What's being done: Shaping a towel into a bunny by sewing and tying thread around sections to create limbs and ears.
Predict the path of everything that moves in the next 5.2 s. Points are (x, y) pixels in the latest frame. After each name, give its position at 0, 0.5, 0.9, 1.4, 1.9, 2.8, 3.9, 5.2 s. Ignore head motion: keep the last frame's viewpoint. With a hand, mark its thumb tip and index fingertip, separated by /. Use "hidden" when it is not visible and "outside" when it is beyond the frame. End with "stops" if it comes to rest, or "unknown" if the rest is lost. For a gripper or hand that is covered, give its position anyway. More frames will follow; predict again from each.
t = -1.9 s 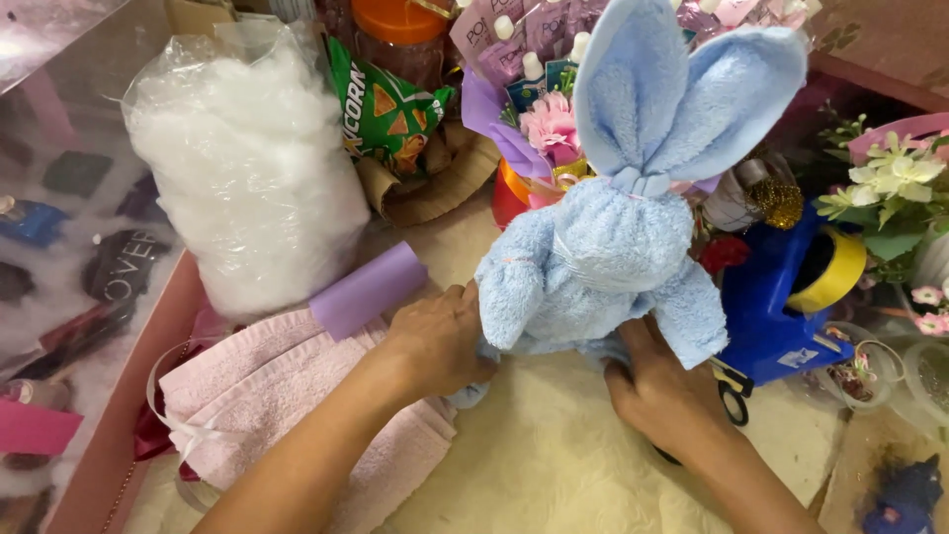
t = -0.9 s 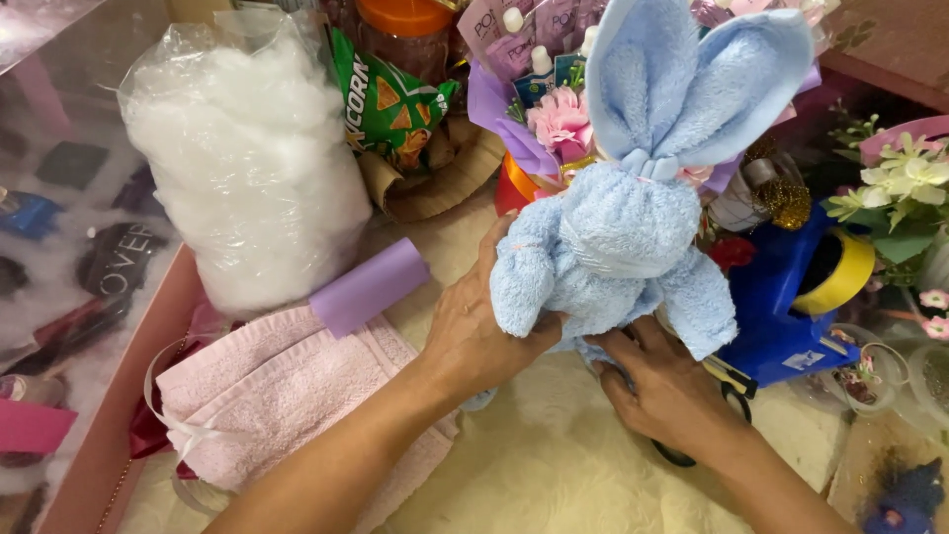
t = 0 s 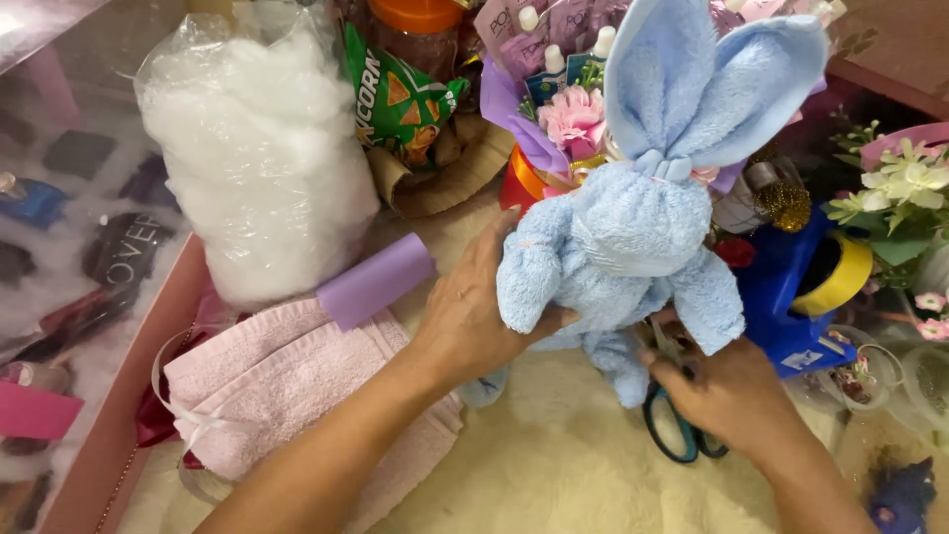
blue towel bunny: (629, 234) (623, 246) (616, 245) (612, 237) (612, 245) (632, 264) (629, 238) (617, 237)
left hand: (565, 323)/(516, 212) (566, 304)/(536, 219) (531, 289)/(522, 228) (565, 296)/(528, 213) (576, 334)/(522, 222) (601, 344)/(547, 245) (597, 350)/(539, 211) (556, 301)/(553, 262)
right hand: (647, 361)/(659, 319) (648, 314)/(681, 256) (634, 299)/(675, 255) (617, 308)/(669, 255) (615, 315)/(671, 261) (625, 340)/(646, 307) (637, 327)/(685, 251) (621, 323)/(668, 246)

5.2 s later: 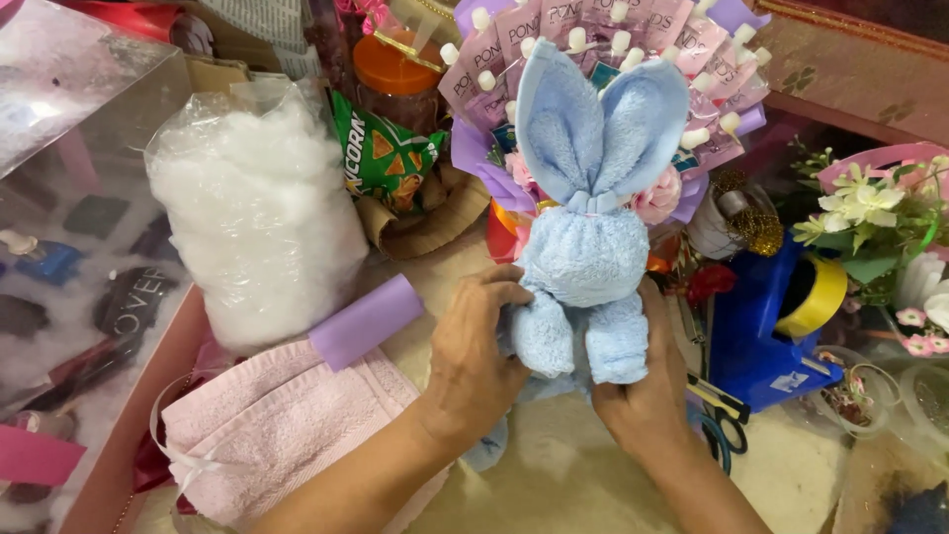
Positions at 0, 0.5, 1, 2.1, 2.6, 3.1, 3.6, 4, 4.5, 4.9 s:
left hand: (531, 332)/(521, 293) (536, 331)/(522, 259) (557, 333)/(531, 261) (536, 378)/(486, 241) (501, 382)/(499, 288) (462, 356)/(470, 344) (481, 356)/(456, 349) (478, 351)/(481, 354) (485, 353)/(469, 353) (524, 347)/(482, 308)
right hand: (598, 350)/(636, 273) (609, 351)/(637, 274) (597, 341)/(629, 277) (617, 348)/(640, 263) (603, 375)/(613, 342) (612, 393)/(631, 383) (612, 393)/(607, 373) (608, 388)/(604, 377) (616, 378)/(613, 367) (629, 343)/(648, 294)

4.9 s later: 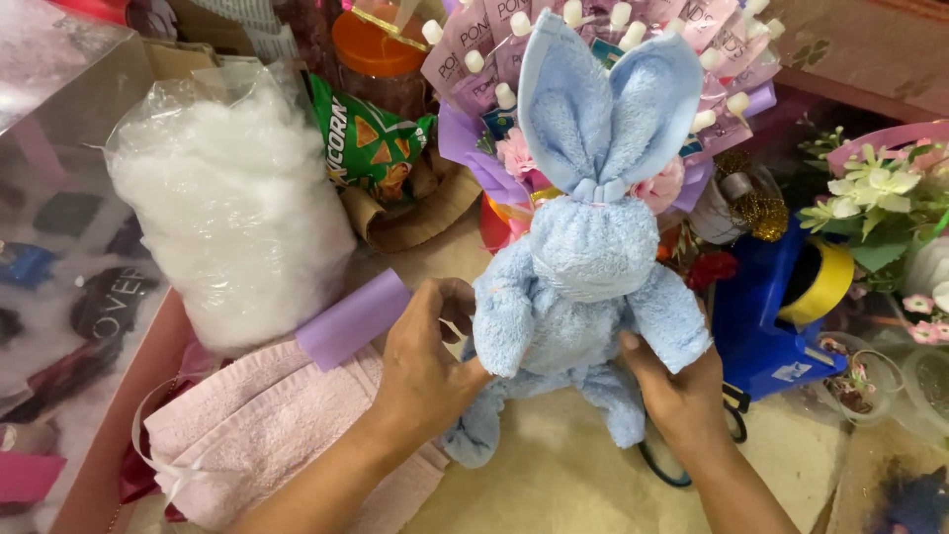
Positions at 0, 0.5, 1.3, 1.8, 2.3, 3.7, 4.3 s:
blue towel bunny: (590, 264) (571, 271) (580, 274) (554, 290) (547, 281) (565, 283) (560, 275)
left hand: (519, 346)/(475, 305) (506, 331)/(481, 300) (528, 371)/(508, 288) (522, 354)/(494, 319) (550, 377)/(580, 324) (542, 387)/(583, 341) (533, 384)/(581, 333)
right hand: (629, 337)/(648, 285) (606, 347)/(629, 306) (604, 380)/(642, 308) (602, 390)/(623, 321) (583, 388)/(611, 325) (916, 429)/(928, 421) unknown

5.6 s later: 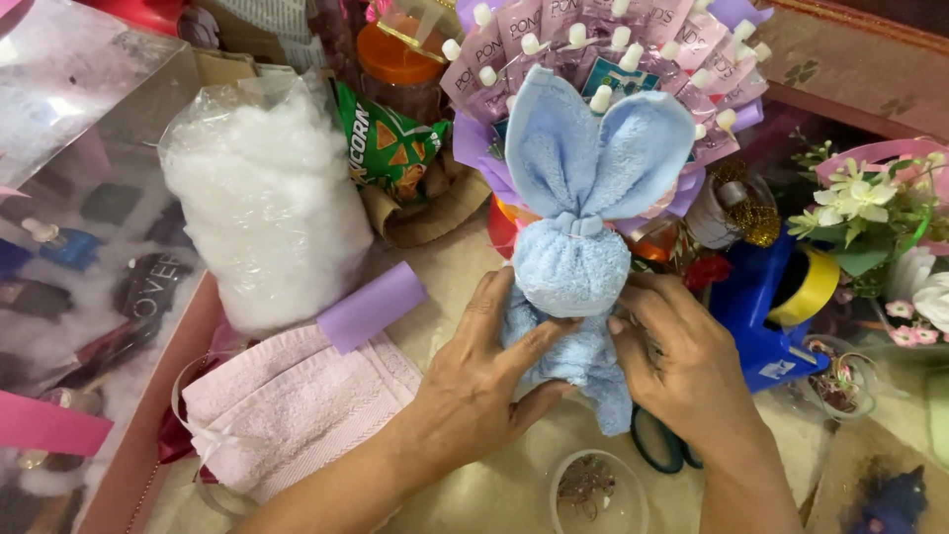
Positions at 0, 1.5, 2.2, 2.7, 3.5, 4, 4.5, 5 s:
blue towel bunny: (571, 270) (585, 274) (591, 269) (591, 268) (593, 259) stops
left hand: (571, 382)/(572, 320) (587, 370)/(591, 330) (563, 369)/(606, 321) (560, 361)/(605, 322) (545, 349)/(607, 313) (551, 343)/(606, 313) (561, 350)/(601, 303) (574, 367)/(605, 302)
right hand: (618, 321)/(604, 294) (595, 315)/(627, 241) (672, 472)/(652, 430) (623, 502)/(598, 469) (650, 523)/(632, 511) (645, 515)/(620, 497) (631, 509)/(621, 497) (678, 525)/(687, 528)

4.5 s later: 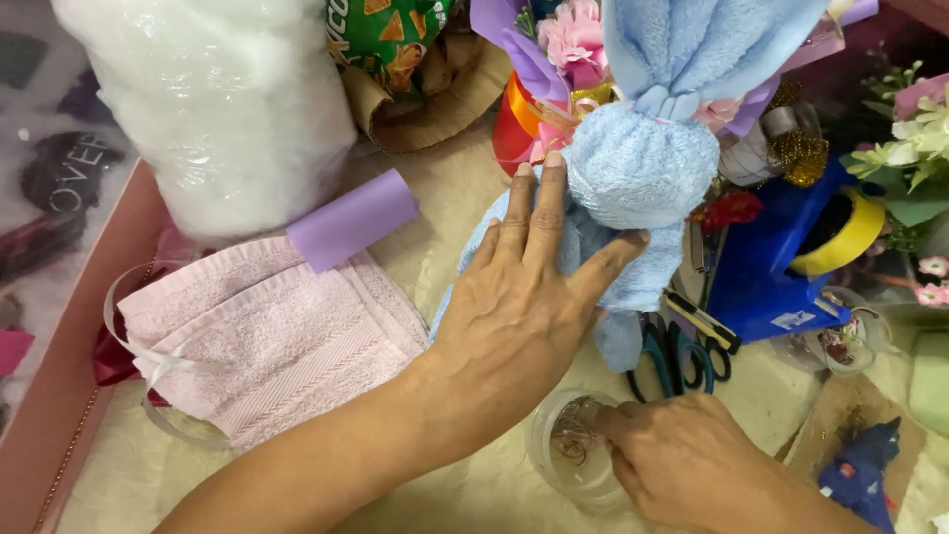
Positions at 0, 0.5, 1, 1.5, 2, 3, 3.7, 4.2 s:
thin metal pin: hidden hidden (702, 255) (698, 260) (689, 243) (685, 228) (691, 230) (699, 225)
left hand: (578, 286)/(634, 234) (589, 306)/(641, 233) (601, 300)/(598, 232) (606, 277)/(581, 241) (587, 286)/(579, 242) (599, 278)/(590, 233) (624, 284)/(625, 250) (621, 285)/(619, 249)
right hand: (619, 449)/(609, 436) (666, 466)/(674, 470) (733, 263)/(719, 268) (715, 283)/(695, 290) (710, 256)/(693, 285) (724, 222)/(710, 235) (734, 230)/(718, 235) (742, 228)/(723, 235)

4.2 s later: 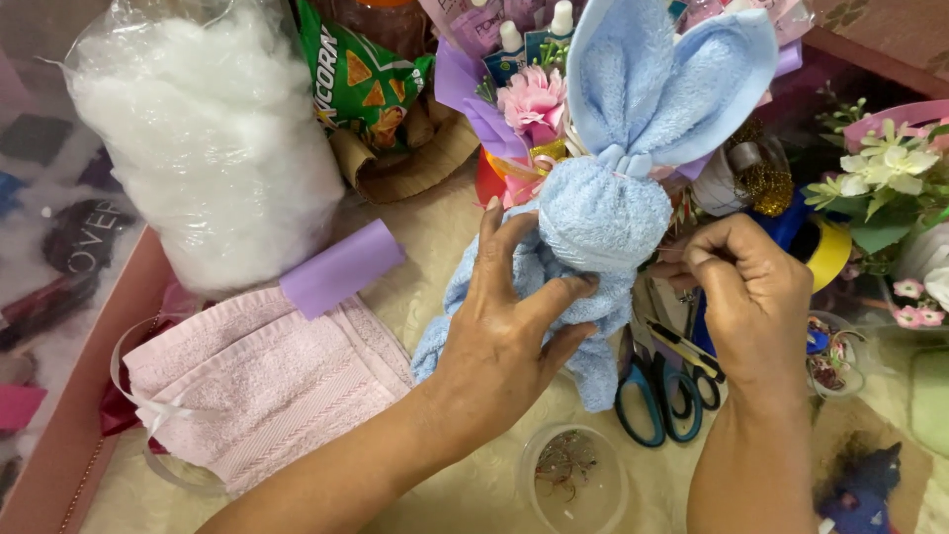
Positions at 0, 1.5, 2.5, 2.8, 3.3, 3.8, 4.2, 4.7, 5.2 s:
thin metal pin: (664, 263) (652, 248) hidden hidden hidden hidden hidden hidden hidden
left hand: (588, 324)/(583, 291) (596, 318)/(592, 273) (599, 315)/(577, 263) (596, 313)/(573, 269) (590, 314)/(570, 265) (593, 312)/(575, 275) (592, 314)/(573, 262) stops
right hand: (704, 264)/(686, 271) (663, 243)/(657, 238) (647, 255)/(648, 249) (638, 252)/(640, 249) (660, 247)/(661, 248) (643, 257)/(645, 250) (646, 252)/(636, 253) (650, 257)/(638, 270) (648, 258)/(646, 271)

